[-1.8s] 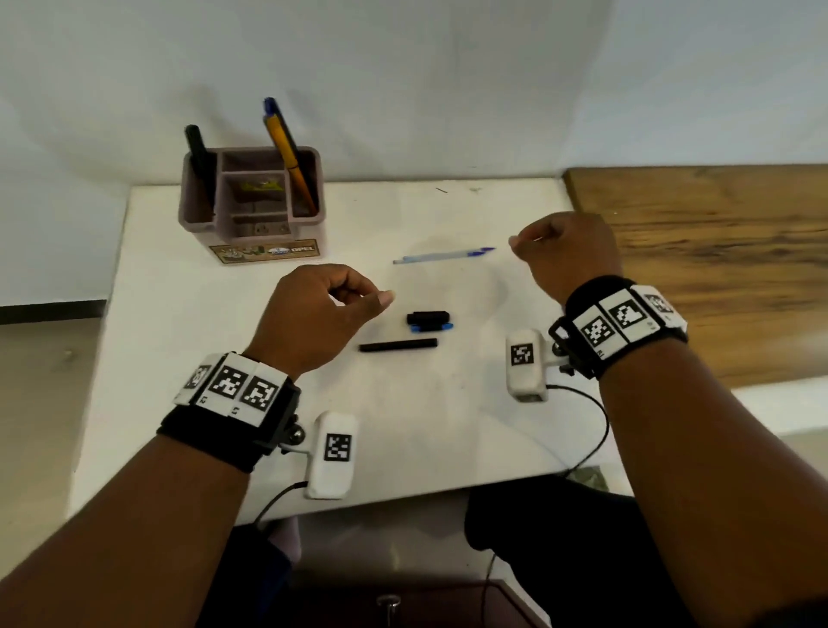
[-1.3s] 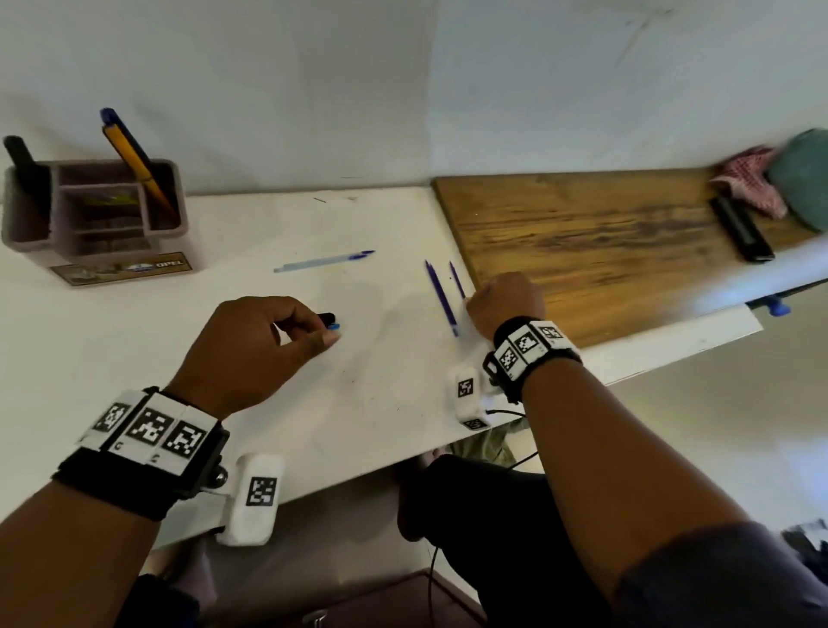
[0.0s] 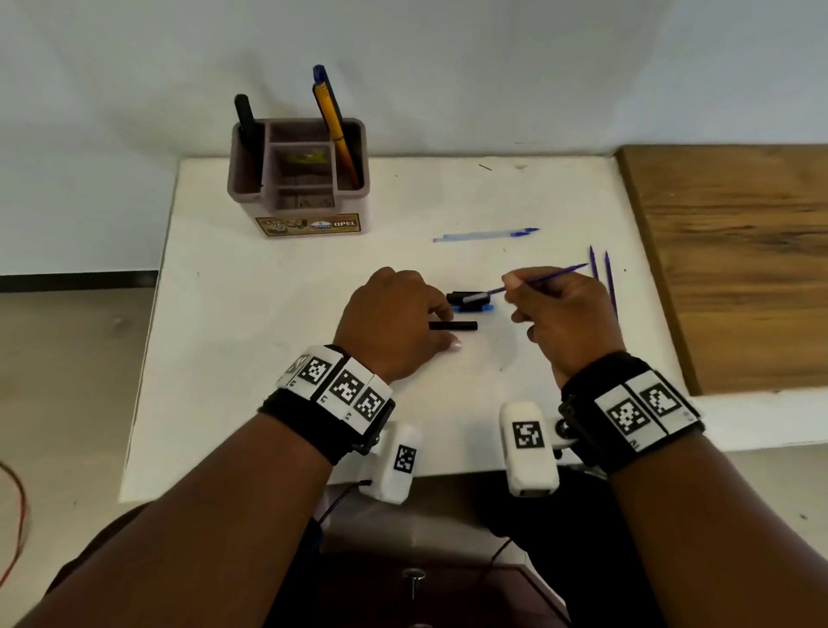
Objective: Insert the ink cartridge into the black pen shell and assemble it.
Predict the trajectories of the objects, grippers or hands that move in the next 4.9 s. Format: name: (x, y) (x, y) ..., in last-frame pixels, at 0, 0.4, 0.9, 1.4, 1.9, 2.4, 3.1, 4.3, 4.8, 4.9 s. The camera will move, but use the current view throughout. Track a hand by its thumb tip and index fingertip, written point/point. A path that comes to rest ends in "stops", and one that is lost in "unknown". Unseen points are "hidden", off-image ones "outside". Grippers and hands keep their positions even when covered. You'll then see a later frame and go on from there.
black pen barrel: (442, 325) (457, 284) (453, 281) (451, 281) (445, 270) (447, 272) (445, 268) (441, 281) stops
black and blue pen grip tip: (474, 308) (474, 308) (474, 308) (474, 308) (474, 308) (473, 306) (487, 276) (497, 276) stops
blue ink cartridge: (528, 281) (573, 245) (552, 248) (503, 266) (494, 252) (497, 254) (495, 251) hidden hidden hidden
left hand: (464, 336)/(449, 316) (469, 283)/(466, 284) (461, 279)/(462, 276) (462, 280)/(461, 279) (455, 272)/(454, 269) (458, 272)/(455, 269) (458, 271)/(456, 267) (460, 284)/(457, 276) stops
right hand: (507, 276)/(504, 278) (565, 235)/(618, 215) (546, 238)/(591, 211) (523, 252)/(505, 249) (497, 284)/(492, 285) (466, 317)/(481, 308) (483, 282)/(495, 291) (508, 248)/(501, 287) (507, 255)/(508, 300) (508, 256)/(507, 293)

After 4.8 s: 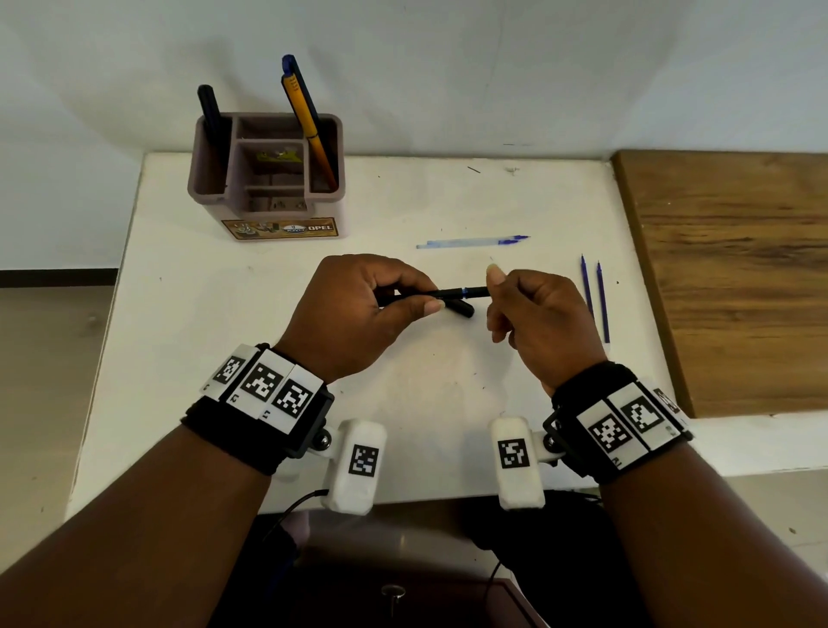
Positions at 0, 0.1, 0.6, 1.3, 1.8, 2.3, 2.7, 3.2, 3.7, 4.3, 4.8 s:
black pen barrel: (419, 295) (419, 295) (415, 296) (412, 294) (399, 266) (402, 272) (403, 277) (409, 276) (423, 293) (428, 276) (367, 234)
black pen cap: (459, 307) (459, 307) (459, 307) (459, 307) (459, 307) (465, 294) (501, 270) (490, 278) (468, 292) (478, 275) (403, 219)
black and blue pen grip tip: (480, 291) (479, 291) (479, 298) (474, 298) (455, 254) (461, 267) (463, 277) (462, 277) hidden hidden hidden
left hand: (436, 297)/(435, 287) (436, 297)/(436, 290) (432, 299)/(433, 295) (431, 295)/(429, 294) (405, 261)/(403, 259) (412, 270)/(409, 265) (412, 275)/(411, 268) (414, 276)/(413, 269) (427, 293)/(436, 286) (423, 277)/(428, 275) (342, 237)/(344, 235)
right hand: (492, 266)/(492, 315) (493, 268)/(491, 307) (492, 271)/(487, 315) (488, 274)/(485, 319) (490, 283)/(476, 282) (475, 296)/(479, 296) (523, 258)/(508, 263) (507, 262)/(494, 269) (477, 273)/(470, 283) (476, 255)/(481, 244) (426, 211)/(432, 206)

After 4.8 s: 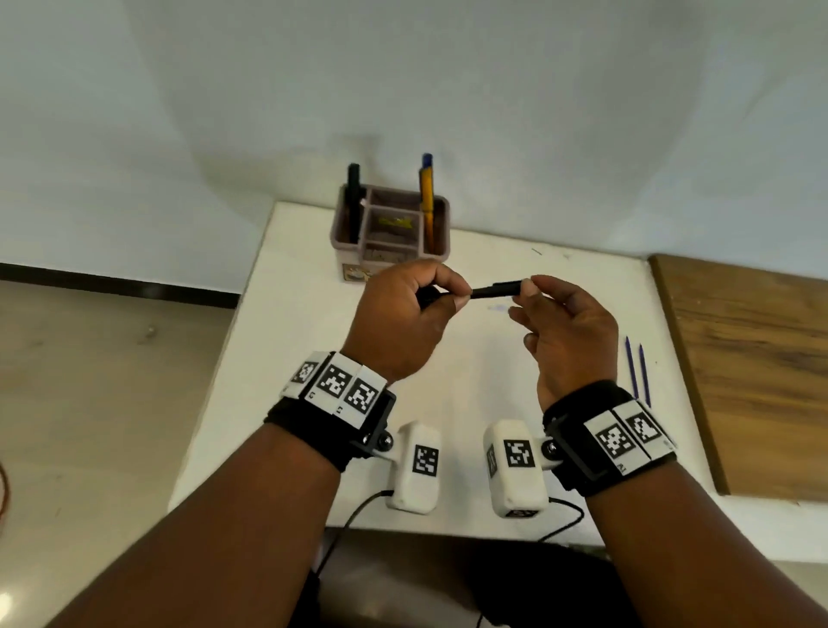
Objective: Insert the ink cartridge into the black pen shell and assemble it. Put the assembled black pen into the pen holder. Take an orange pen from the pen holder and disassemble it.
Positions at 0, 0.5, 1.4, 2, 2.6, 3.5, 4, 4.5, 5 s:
black pen barrel: (468, 294) (377, 175) (354, 201) stops
black pen cap: (511, 287) (414, 137) (355, 175) stops
orange pen barrel: (428, 223) (428, 223) hidden hidden (439, 203) (484, 365) (441, 337) (451, 344) (464, 344)
orange pen cap: (427, 184) (427, 184) (435, 177) (441, 172) (461, 159) (534, 372) (575, 348) (511, 373) (519, 367)
black and blue pen grip tip: hidden hidden hidden hidden hidden hidden (484, 337) (500, 348) (508, 349)
left hand: (461, 293)/(466, 293) (339, 210)/(331, 209) (340, 215)/(336, 206) (362, 214)/(362, 208) (410, 239)/(408, 238) (518, 378)/(504, 356) (468, 333)/(464, 335) (478, 345)/(477, 336) (491, 345)/(489, 331)
right hand: (528, 284)/(531, 281) (420, 119)/(424, 114) (365, 168)/(358, 151) (426, 178)/(439, 146) (455, 146)/(468, 138) (548, 353)/(541, 371) (580, 341)/(570, 343) (509, 376)/(509, 367) (524, 327)/(510, 370)

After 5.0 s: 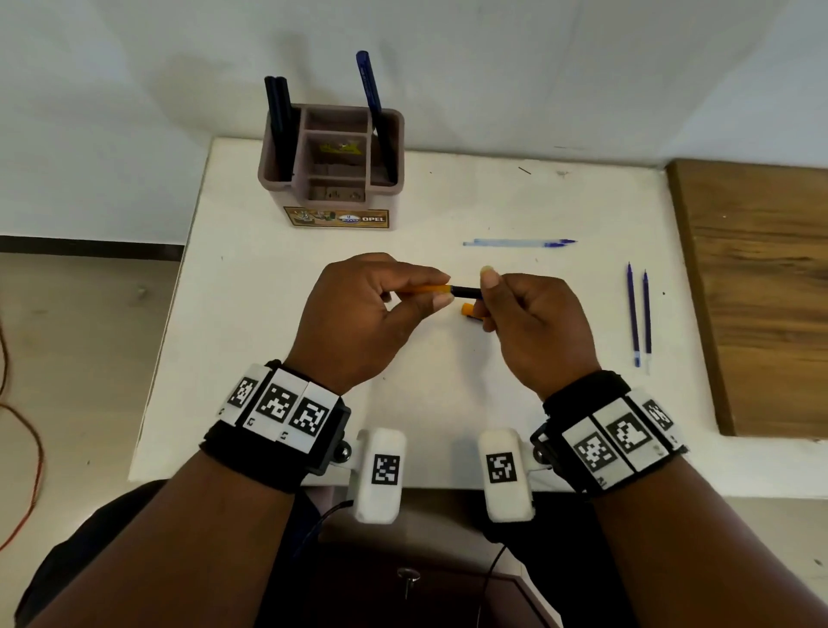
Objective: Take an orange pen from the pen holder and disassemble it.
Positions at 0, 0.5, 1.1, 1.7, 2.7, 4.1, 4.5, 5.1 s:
orange pen barrel: (422, 289) (419, 286) (419, 294) (417, 289) (426, 292) (420, 294) (421, 298) (434, 311)
black and blue pen grip tip: (468, 293) (466, 286) (464, 300) (470, 295) (488, 278) hidden (564, 279) (610, 254)
thin grey ink cartridge: hidden hidden hidden hidden hidden (482, 282) (485, 277) (515, 256)
left hand: (446, 290)/(446, 273) (442, 283)/(440, 271) (447, 294)/(444, 278) (444, 289)/(441, 272) (439, 283)/(453, 245) (441, 287)/(456, 283) (447, 292)/(458, 279) (463, 306)/(467, 294)
right hand: (488, 265)/(474, 315) (481, 274)/(477, 308) (476, 294)/(467, 302) (478, 297)/(477, 261) (483, 286)/(482, 270) (509, 265)/(505, 283) (515, 262)/(515, 270) (566, 225)/(568, 245)

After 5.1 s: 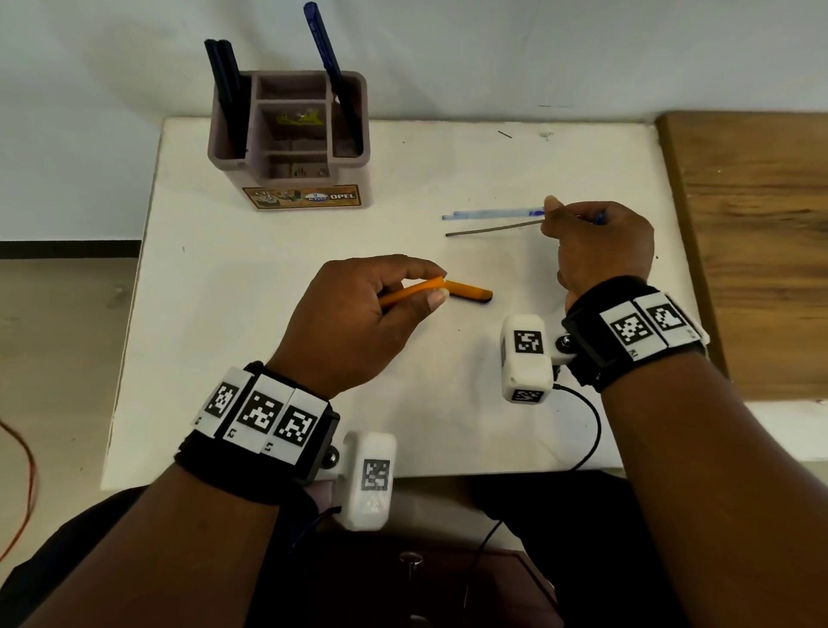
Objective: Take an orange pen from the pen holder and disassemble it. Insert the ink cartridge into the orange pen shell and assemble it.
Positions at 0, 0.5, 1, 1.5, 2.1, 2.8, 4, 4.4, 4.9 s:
orange pen barrel: (410, 291) (410, 292) (424, 318) (430, 326) (430, 325) hidden (432, 338) (432, 338) (440, 318)
black and blue pen grip tip: (596, 216) (586, 214) (538, 258) (490, 301) (483, 322) (493, 324) stops
blue ink cartridge: (627, 279) (627, 279) (627, 279) (627, 279) (627, 279) (627, 279) (446, 272) (516, 295) (534, 253)
left hand: (440, 284)/(445, 271) (439, 286)/(443, 274) (455, 321)/(445, 308) (455, 334)/(440, 306) (460, 335)/(442, 298) (565, 342)/(537, 317) (457, 299)/(463, 313) (447, 318)/(434, 287) (444, 317)/(435, 309)
right hand: (550, 189)/(553, 211) (539, 179)/(557, 196) (520, 188)/(525, 206) (486, 301)/(486, 282) (488, 318)/(502, 290) (613, 295)/(642, 303) (472, 310)/(491, 332) (544, 294)/(538, 294) (564, 237)/(562, 237)

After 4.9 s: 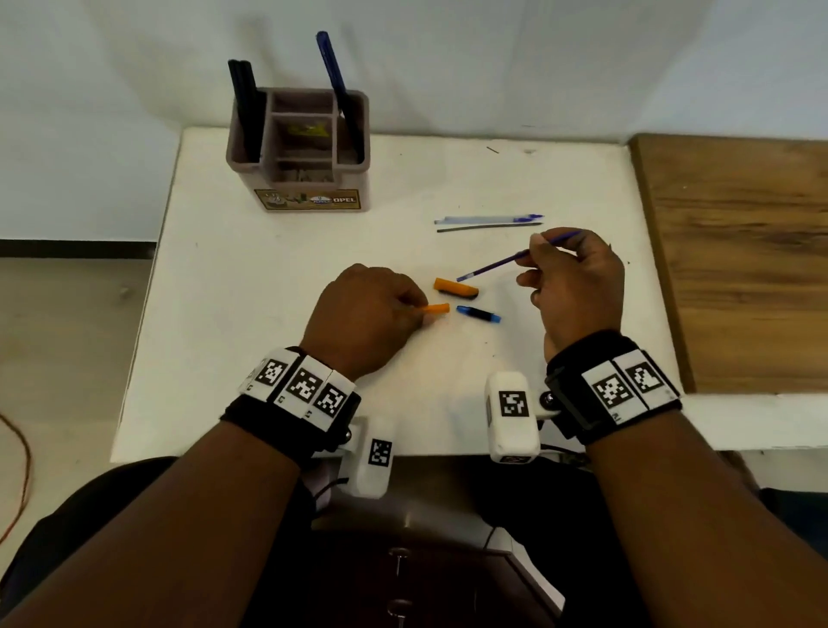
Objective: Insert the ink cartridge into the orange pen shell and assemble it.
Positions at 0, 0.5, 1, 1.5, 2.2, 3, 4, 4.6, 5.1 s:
orange pen barrel: (430, 309) (424, 284) (426, 275) (419, 270) (419, 276) (422, 275) (411, 275) stops
black and blue pen grip tip: (479, 313) (479, 313) (479, 313) (467, 313) (520, 243) (471, 261) (461, 278) stops
blue ink cartridge: (517, 256) (510, 255) (471, 263) (468, 255) (469, 262) hidden hidden hidden hidden
left hand: (433, 309)/(425, 302) (433, 284)/(426, 277) (432, 273)/(429, 270) (427, 268)/(424, 265) stops
right hand: (540, 238)/(538, 238) (531, 236)/(530, 237) (491, 227)/(468, 258) (458, 309)/(471, 312) (544, 227)/(545, 222) (494, 247)/(497, 246) (477, 247)/(472, 301) (475, 252)/(472, 296) (474, 253)/(477, 284)

